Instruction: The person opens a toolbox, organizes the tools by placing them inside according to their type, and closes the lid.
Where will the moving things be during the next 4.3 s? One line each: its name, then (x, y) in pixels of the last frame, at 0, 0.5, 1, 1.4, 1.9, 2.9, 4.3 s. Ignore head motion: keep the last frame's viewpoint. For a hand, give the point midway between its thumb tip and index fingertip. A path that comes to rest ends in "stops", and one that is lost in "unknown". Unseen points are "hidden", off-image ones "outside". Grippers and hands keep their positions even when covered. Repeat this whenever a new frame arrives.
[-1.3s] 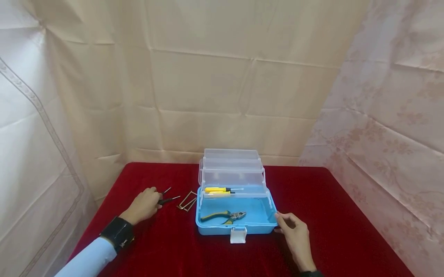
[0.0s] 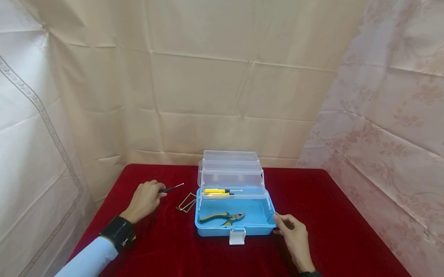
black-handled screwdriver: (169, 189) (171, 185) (174, 181) (175, 181) (176, 182) (179, 180) hidden
left hand: (166, 193) (169, 189) (171, 186) (172, 185) (174, 185) (177, 183) unknown

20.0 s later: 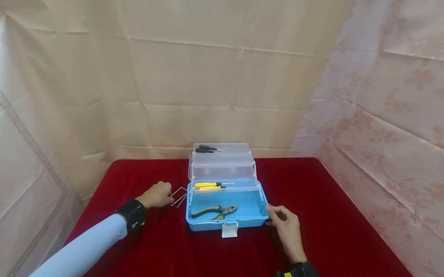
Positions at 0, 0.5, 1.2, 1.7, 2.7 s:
L-shaped metal hex key: (176, 192) (168, 190) (167, 179) (169, 174) hidden
left hand: (172, 201) (165, 197) (164, 184) (167, 178) unknown

